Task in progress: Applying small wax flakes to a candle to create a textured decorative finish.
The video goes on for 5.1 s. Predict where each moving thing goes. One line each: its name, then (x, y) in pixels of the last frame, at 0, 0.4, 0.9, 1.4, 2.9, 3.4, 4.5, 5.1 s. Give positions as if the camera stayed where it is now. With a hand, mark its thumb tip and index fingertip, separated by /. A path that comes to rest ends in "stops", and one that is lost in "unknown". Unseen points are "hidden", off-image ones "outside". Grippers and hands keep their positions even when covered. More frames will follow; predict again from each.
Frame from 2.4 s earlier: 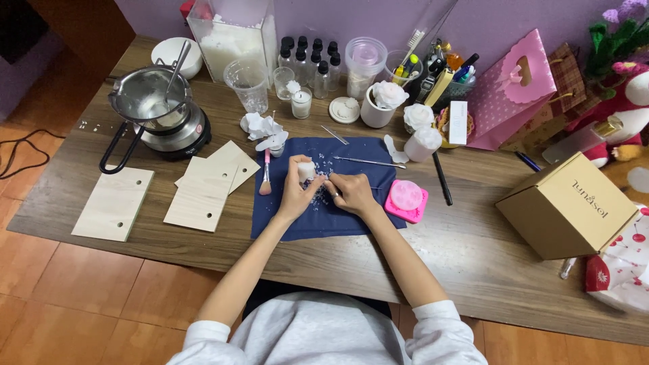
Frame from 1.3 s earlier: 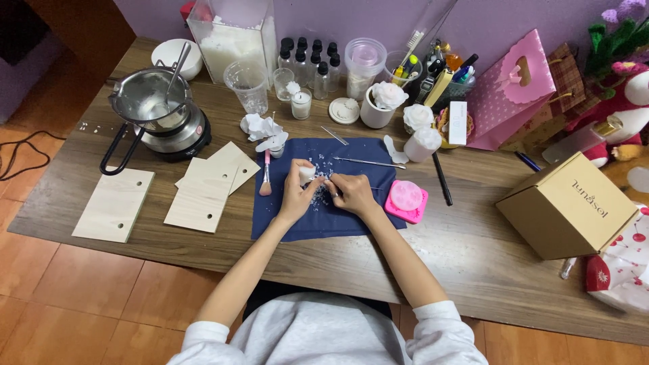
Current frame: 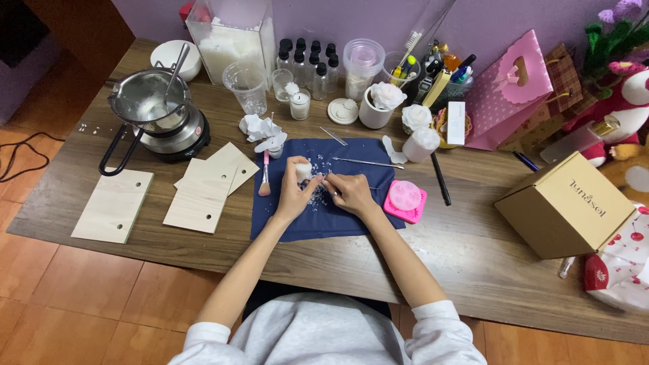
left hand: (322, 173)/(307, 163) (320, 175)/(307, 168) (320, 175)/(309, 169) (321, 176)/(308, 170) (312, 167)/(304, 164) (291, 157)/(298, 159) (299, 161)/(309, 160) (322, 177)/(306, 163)

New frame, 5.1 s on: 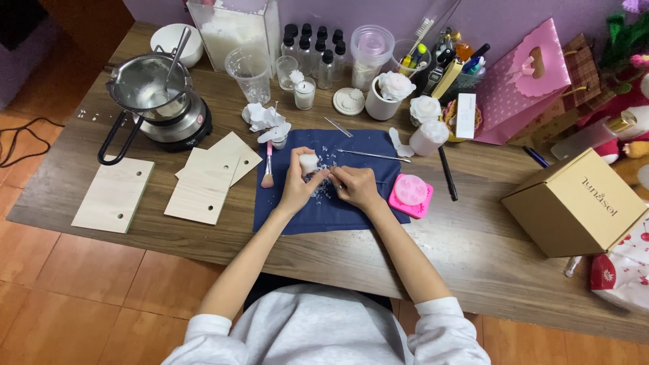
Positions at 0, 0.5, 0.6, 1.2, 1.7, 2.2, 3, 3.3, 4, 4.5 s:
right hand: (331, 172)/(334, 178) (333, 171)/(336, 179) (333, 171)/(338, 180) (334, 169)/(336, 177) (332, 171)/(333, 175) (331, 173)/(330, 175) (331, 173)/(331, 175) (331, 172)/(331, 175) (327, 173)/(327, 174) (320, 177)/(325, 158)

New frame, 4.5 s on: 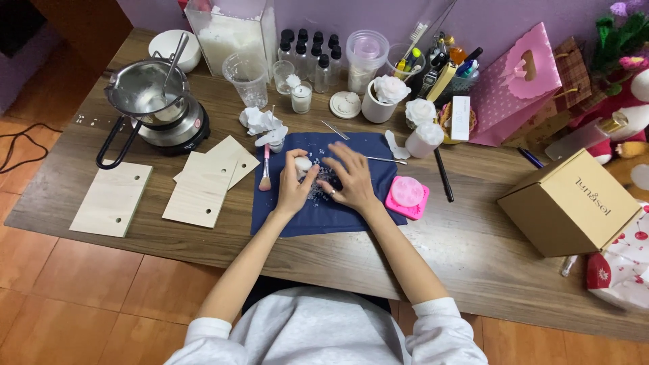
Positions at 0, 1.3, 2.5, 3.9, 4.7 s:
small white candle: (302, 164) (298, 192) (303, 151) (303, 153) (316, 151)
thin metal sculpting tool: hidden hidden (339, 167) (347, 160) (356, 165)
left hand: (318, 166)/(306, 155) (312, 192)/(300, 180) (303, 148)/(308, 139) (317, 154)/(304, 142) (317, 159)/(308, 136)
right hand: (318, 179)/(323, 161) (307, 220)/(327, 168) (333, 164)/(326, 160) (336, 153)/(333, 151) (335, 158)/(331, 156)

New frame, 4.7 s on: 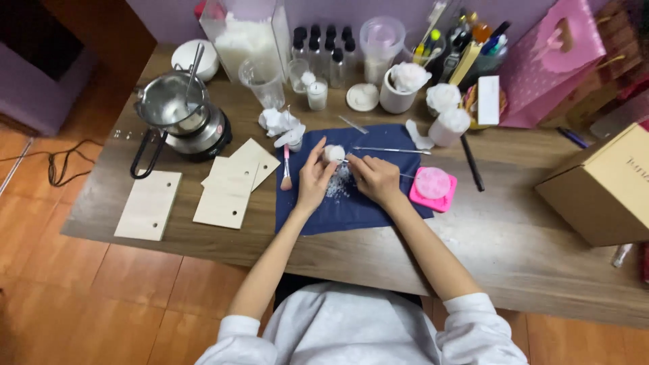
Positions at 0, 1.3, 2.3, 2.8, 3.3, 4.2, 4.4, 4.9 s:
small white candle: (334, 154) (329, 158) (327, 164) stops
thin metal sculpting tool: (376, 167) (372, 171) (369, 174) stops
left hand: (335, 162)/(325, 139) (338, 164)/(331, 140) (344, 173)/(331, 149) (334, 166)/(322, 151) (329, 166)/(325, 142) (340, 171)/(331, 156) stops
right hand: (353, 161)/(349, 159) (347, 165)/(345, 164) (347, 171)/(337, 152) (345, 170)/(344, 169) (348, 169)/(338, 153) (347, 174)/(333, 160) (346, 172)/(333, 161) (346, 174)/(344, 176)

